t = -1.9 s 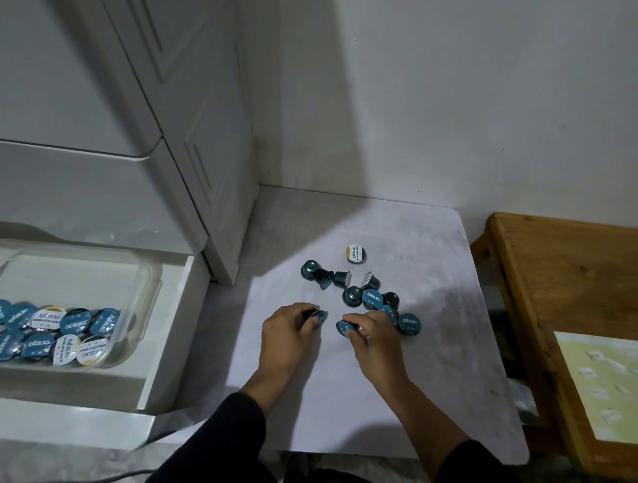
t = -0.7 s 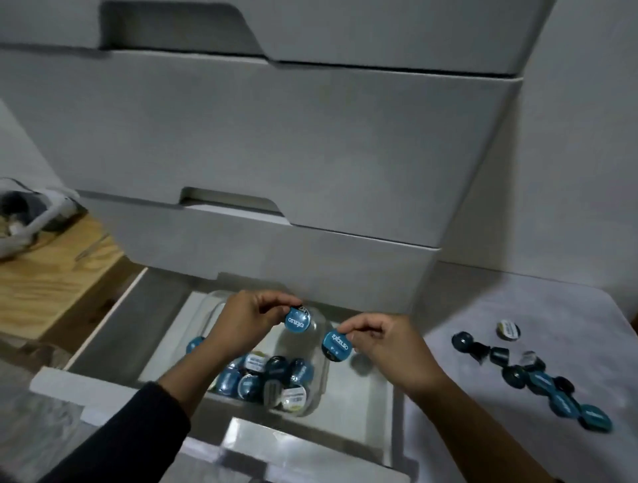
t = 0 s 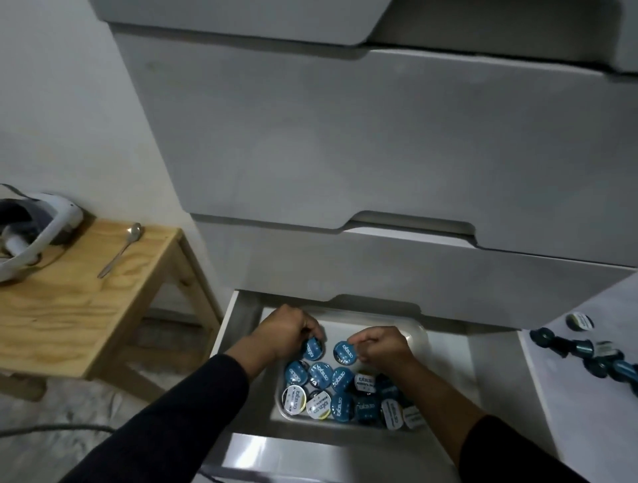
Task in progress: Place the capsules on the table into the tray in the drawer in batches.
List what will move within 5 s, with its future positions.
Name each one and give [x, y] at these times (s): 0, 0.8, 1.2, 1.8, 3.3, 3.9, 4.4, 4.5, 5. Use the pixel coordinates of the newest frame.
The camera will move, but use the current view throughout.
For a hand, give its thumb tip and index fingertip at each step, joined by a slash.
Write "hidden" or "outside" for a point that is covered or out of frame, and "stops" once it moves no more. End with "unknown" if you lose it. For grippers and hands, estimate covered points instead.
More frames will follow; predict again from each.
teal-lidded capsule: [345, 353] [326, 353] stops
teal-lidded capsule: [542, 337] [542, 337] [542, 337] [542, 337] [544, 346] [541, 371] [556, 370] [565, 364] [625, 350]
teal-lidded capsule: [561, 347] [561, 347] [561, 347] [561, 347] [556, 358] [571, 392] [584, 381] [594, 375] outside
left hand: [308, 333]/[323, 335] [303, 344]/[312, 337] [319, 351]/[316, 333] [453, 379]/[437, 325] [561, 354]/[566, 343] [543, 359]/[536, 354] [553, 365]/[556, 359] [561, 360]/[565, 354] [622, 344]/outside
right hand: [358, 348]/[348, 344] [339, 355]/[338, 344] [332, 352]/[337, 327] [461, 387]/[454, 363] [579, 357]/[564, 357] [591, 386]/[581, 383] [609, 381]/[598, 376] [620, 374]/[610, 366] outside

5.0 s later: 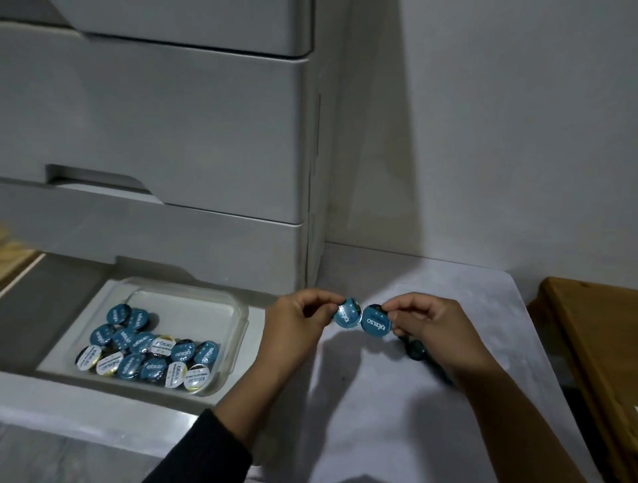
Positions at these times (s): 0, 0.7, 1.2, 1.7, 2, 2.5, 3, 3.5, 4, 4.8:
teal-lidded capsule: [347, 313] [134, 313] [149, 318] [150, 322] stops
teal-lidded capsule: [376, 321] [162, 318] [173, 321] stops
white-lidded capsule: [403, 331] [403, 331] [403, 331] [403, 331] [403, 331] [403, 331] [403, 331] [398, 334] [393, 336] [361, 351]
teal-lidded capsule: [414, 348] [414, 348] [414, 348] [414, 348] [414, 348] [414, 348] [415, 349] [417, 349] [404, 352] [397, 357]
left hand: [335, 305]/[346, 299] [132, 299]/[139, 302] [148, 304]/[154, 308] [146, 309]/[158, 309] [137, 310]/[150, 298] [150, 322]/[154, 281] [358, 349]/[362, 320] [412, 334]/[418, 331] [391, 339]/[401, 334] [354, 349]/[361, 343]
right hand: [390, 315]/[381, 310] [176, 311]/[157, 309] [186, 313]/[175, 312] [183, 315]/[182, 312] [162, 313]/[184, 293] [190, 327]/[207, 325] [380, 362]/[387, 346] [428, 353]/[426, 341] [414, 368]/[408, 358] [391, 355]/[392, 346]

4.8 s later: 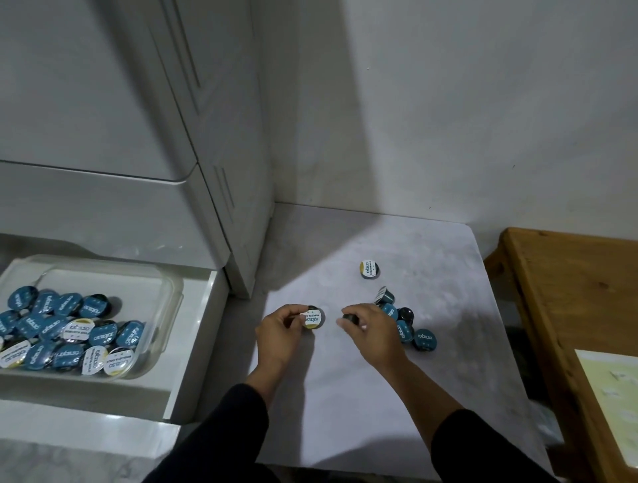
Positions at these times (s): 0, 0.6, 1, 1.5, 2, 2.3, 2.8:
white-lidded capsule: [312, 318] [320, 294] [236, 293] [86, 307] [119, 300] [124, 306] [118, 309]
teal-lidded capsule: [351, 320] [347, 293] [273, 286] [132, 303] [147, 302] [150, 307] [151, 306]
left hand: [302, 317]/[309, 310] [307, 290]/[318, 283] [217, 284]/[227, 274] [65, 292]/[73, 291] [101, 284]/[115, 289] [102, 288]/[120, 296] [94, 292]/[116, 291]
right hand: [341, 320]/[343, 311] [347, 295]/[342, 278] [273, 291]/[264, 274] [128, 305]/[107, 299] [146, 297]/[133, 294] [149, 293]/[137, 295] [125, 296]/[142, 281]

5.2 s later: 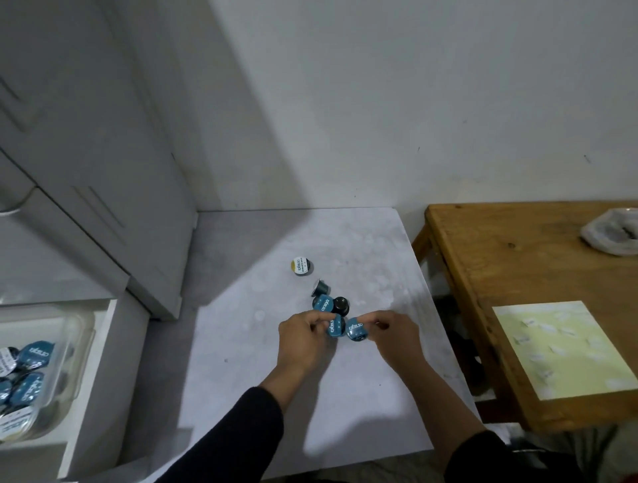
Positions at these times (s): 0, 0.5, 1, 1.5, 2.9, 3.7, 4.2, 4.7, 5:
teal-lidded capsule: [335, 326] [197, 294] outside outside outside outside stops
teal-lidded capsule: [356, 329] [226, 292] outside outside outside outside outside stops
left hand: [322, 323]/[335, 316] [180, 301]/[186, 284] outside outside outside outside [168, 369]/[151, 323] [312, 321]/[317, 304] [318, 310]/[325, 299]
right hand: [370, 324]/[357, 322] [247, 285]/[233, 278] outside outside outside outside [163, 337]/[203, 299] [337, 331]/[335, 309] [340, 313]/[335, 299]

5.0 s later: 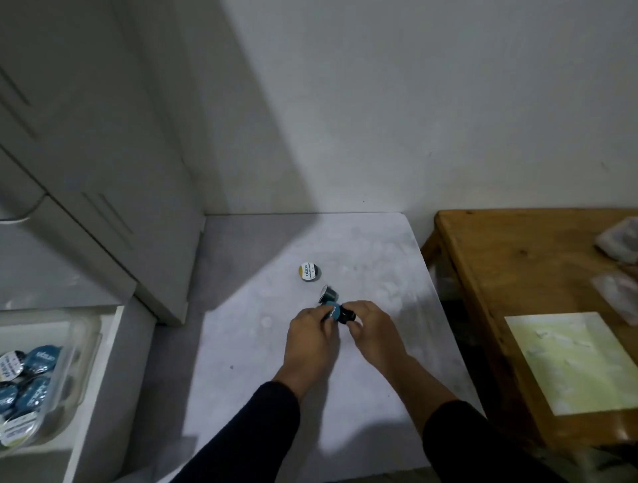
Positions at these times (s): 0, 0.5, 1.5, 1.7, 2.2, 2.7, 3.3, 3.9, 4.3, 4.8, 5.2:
teal-lidded capsule: [334, 312] [332, 309] [294, 283] [235, 284] outside outside outside outside stops
teal-lidded capsule: [347, 315] [347, 309] [320, 285] [264, 280] [14, 341] outside [17, 335] outside [0, 337] stops
left hand: [329, 318]/[335, 306] [318, 310]/[330, 302] [280, 286]/[291, 272] [215, 287]/[222, 272] outside outside outside outside outside [11, 380]/outside [259, 319]/[254, 285]
right hand: [351, 320]/[345, 306] [351, 303]/[348, 303] [332, 284]/[324, 278] [277, 278]/[263, 272] [4, 339]/outside outside [12, 329]/outside outside outside outside/[67, 325] [281, 308]/[289, 292]

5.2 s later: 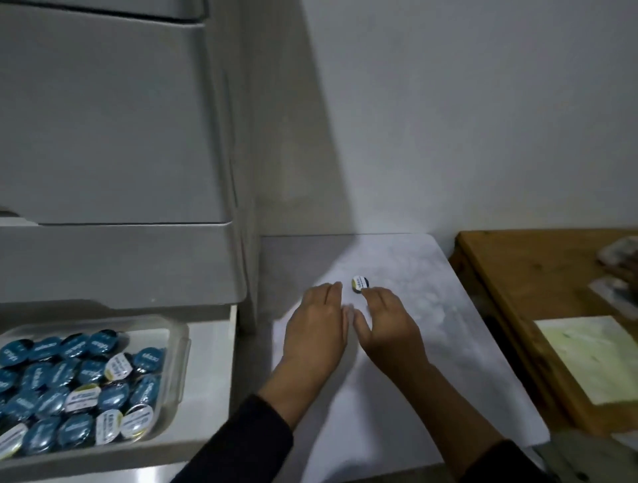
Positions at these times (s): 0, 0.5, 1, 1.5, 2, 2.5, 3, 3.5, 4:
white-lidded capsule: [360, 284] [360, 284] [365, 284] [365, 271] [264, 302] [47, 370] [107, 339] [115, 335] [117, 342]
white-lidded capsule: [378, 307] [380, 306] [386, 305] [382, 280] [308, 296] [94, 368] [130, 336] [133, 334] [144, 336]
left hand: [348, 315]/[340, 287] [359, 287]/[354, 276] [360, 284]/[368, 278] [358, 270]/[363, 262] [254, 300]/[261, 291] [29, 366]/[45, 351] [93, 336]/[106, 329] [102, 332]/[113, 326] [101, 335]/[112, 331]
right hand: [361, 307]/[366, 294] [374, 307]/[374, 296] [392, 307]/[382, 299] [392, 289]/[387, 277] [324, 302]/[317, 289] [125, 369]/[101, 359] [146, 345]/[138, 336] [151, 345]/[140, 332] [155, 346]/[147, 353]

